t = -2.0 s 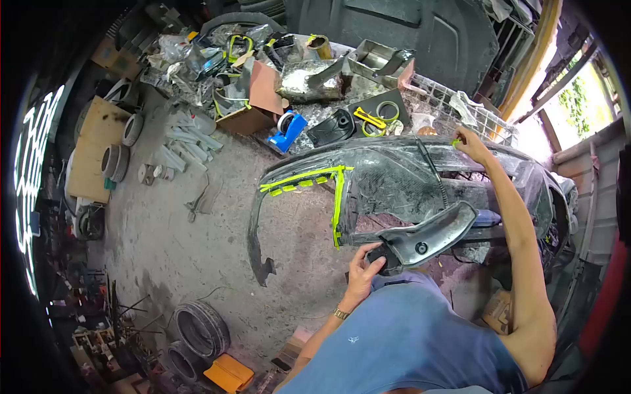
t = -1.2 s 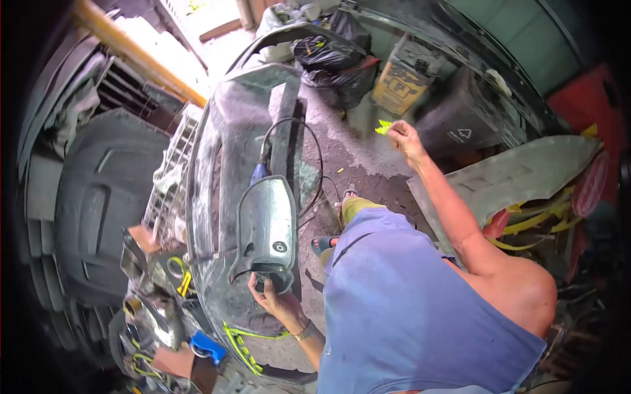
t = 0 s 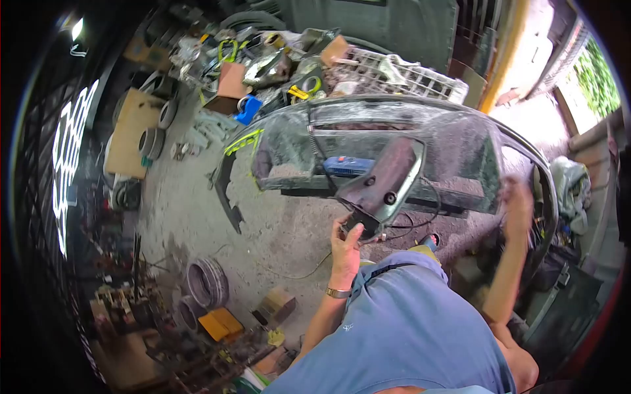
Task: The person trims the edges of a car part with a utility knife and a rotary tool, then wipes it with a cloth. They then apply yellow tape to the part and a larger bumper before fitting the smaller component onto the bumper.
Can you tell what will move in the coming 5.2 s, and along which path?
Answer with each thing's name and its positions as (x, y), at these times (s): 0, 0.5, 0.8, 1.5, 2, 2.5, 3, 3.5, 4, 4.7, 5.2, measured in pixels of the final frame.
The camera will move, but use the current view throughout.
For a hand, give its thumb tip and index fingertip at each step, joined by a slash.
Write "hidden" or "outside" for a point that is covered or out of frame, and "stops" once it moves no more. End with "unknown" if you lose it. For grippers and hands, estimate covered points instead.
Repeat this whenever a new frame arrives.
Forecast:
silver and black car part: (385, 185) (249, 248) (225, 269) (192, 208) (191, 183) (196, 171) (202, 164) (207, 161) (202, 154) (205, 139) (201, 138)
yellow utility knife: (298, 93) (298, 93) (298, 93) (298, 93) (290, 87) (247, 126) (258, 193) (249, 174) (221, 179) (224, 170) (212, 170)
left hand: (360, 226)/(352, 215) (232, 273)/(252, 256) (207, 274)/(230, 254) (176, 218)/(196, 201) (175, 187)/(197, 176) (181, 169)/(203, 159) (189, 157)/(209, 148) (190, 160)/(214, 144) (185, 155)/(204, 136) (189, 136)/(210, 124) (183, 139)/(205, 120)
right hand: (517, 185)/(508, 177) (247, 246)/(251, 246) (212, 251)/(218, 245) (297, 93)/(303, 87) (295, 91)/(295, 82) (247, 119)/(258, 102) (253, 203)/(265, 193) (248, 185)/(255, 176) (227, 191)/(221, 174) (227, 184)/(221, 166) (215, 179)/(216, 161)

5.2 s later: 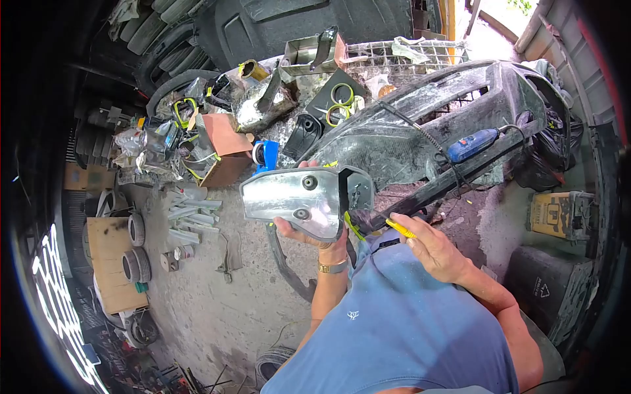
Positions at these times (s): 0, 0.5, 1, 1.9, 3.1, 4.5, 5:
silver and black car part: (306, 200) (314, 214) (315, 217) (390, 238) (398, 237) (403, 240) (405, 245)
yellow utility knife: (399, 229) (408, 207) (390, 208) (455, 175) (463, 179) (466, 211) (457, 210)
left hand: (272, 220)/(286, 170) (291, 248)/(287, 193) (288, 228)/(288, 199) (374, 252)/(381, 223) (386, 249)/(391, 216) (385, 252)/(390, 213) (387, 257)/(395, 220)
right hand: (408, 240)/(399, 212) (396, 201)/(394, 193) (372, 202)/(377, 202) (458, 183)/(454, 161) (455, 182)/(460, 171) (457, 216)/(456, 207) (449, 215)/(454, 208)

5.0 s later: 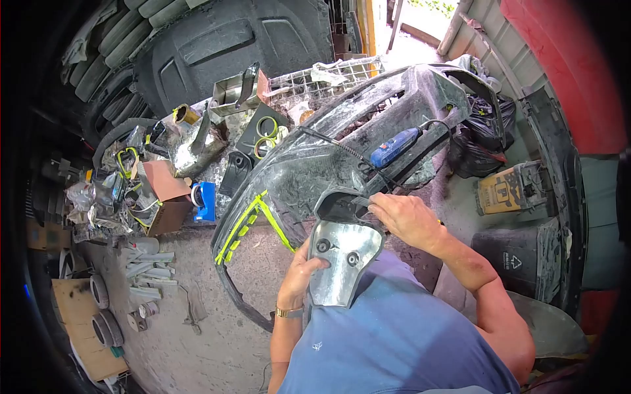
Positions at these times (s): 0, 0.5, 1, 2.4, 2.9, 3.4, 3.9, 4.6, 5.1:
silver and black car part: (341, 252) (340, 252) (336, 256) (340, 254) (340, 252) (342, 253) (338, 251) (292, 214) (333, 231)
yellow utility knife: (380, 205) (385, 211) (404, 206) (402, 209) (396, 207) (399, 207) (387, 209) (428, 180) (395, 197)
left hand: (325, 266)/(325, 231) (325, 267)/(327, 231) (321, 266)/(324, 236) (327, 266)/(332, 234) (328, 265)/(334, 233) (328, 264)/(334, 230) (327, 262)/(331, 228) (293, 233)/(288, 214) (320, 250)/(318, 227)
right hand: (372, 211)/(377, 205) (377, 219)/(378, 214) (382, 224)/(373, 218) (378, 221)/(375, 214) (369, 217)/(367, 208) (373, 218)/(368, 210) (370, 216)/(348, 206) (415, 176)/(412, 171) (386, 204)/(359, 199)

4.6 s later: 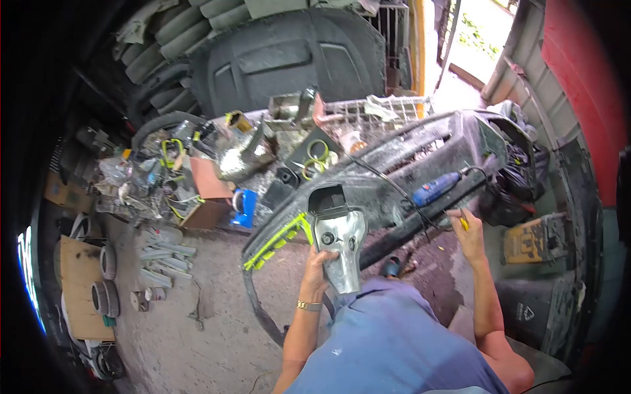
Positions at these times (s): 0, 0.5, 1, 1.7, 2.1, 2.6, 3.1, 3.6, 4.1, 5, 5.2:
silver and black car part: (337, 236) (373, 258) (401, 268) (391, 265) (389, 259) (342, 262) (334, 266) (339, 263) (340, 249) (367, 245) (370, 238)
yellow utility knife: (463, 224) (431, 235) (442, 243) (443, 229) (438, 240) (424, 202) (437, 166) (435, 163) (409, 210) (405, 200) (435, 168)
left hand: (335, 254)/(333, 236) (358, 274)/(360, 253) (386, 283)/(383, 254) (382, 279)/(373, 254) (376, 272)/(369, 248) (336, 261)/(355, 252) (343, 275)/(343, 269) (340, 276)/(332, 270) (331, 268)/(322, 254) (356, 257)/(355, 248) (367, 248)/(358, 238)
right hand: (453, 218)/(451, 214) (426, 240)/(406, 232) (443, 247)/(432, 246) (429, 230)/(427, 232) (425, 236)/(419, 237) (428, 207)/(425, 201) (443, 169)/(438, 159) (439, 168)/(434, 157) (391, 210)/(385, 205) (396, 204)/(394, 203) (437, 171)/(433, 164)

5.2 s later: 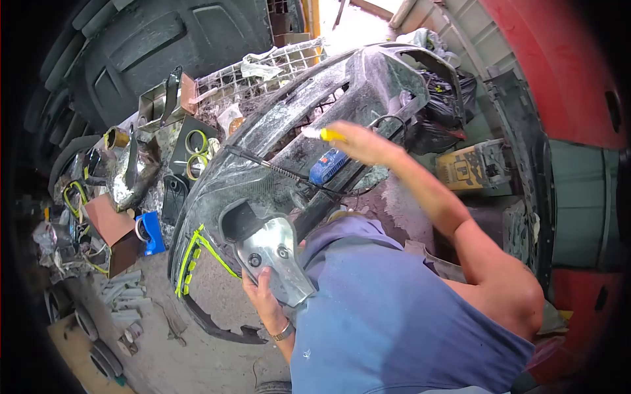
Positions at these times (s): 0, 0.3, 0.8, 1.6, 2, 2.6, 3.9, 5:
silver and black car part: (266, 253) (276, 247) (276, 244) (257, 259) (287, 244) (280, 242) (315, 241) (316, 241)
yellow utility knife: (330, 135) (304, 92) (308, 88) stops
black rotary tool handpiece: (242, 155) (242, 155) (242, 155) (317, 134) (366, 136) (332, 162) (359, 200) (364, 204)
left hand: (266, 268)/(253, 256) (274, 262)/(263, 254) (277, 255)/(268, 248) (256, 272)/(246, 258) (286, 259)/(278, 250) (264, 267)/(272, 246) (306, 258)/(301, 251) (308, 257)/(305, 250)
right hand: (332, 143)/(325, 132) (308, 97)/(303, 92) (335, 137)/(331, 133) (324, 144)/(318, 129) (363, 142)/(361, 133) (337, 171)/(322, 160) (356, 208)/(345, 203) (362, 214)/(353, 208)

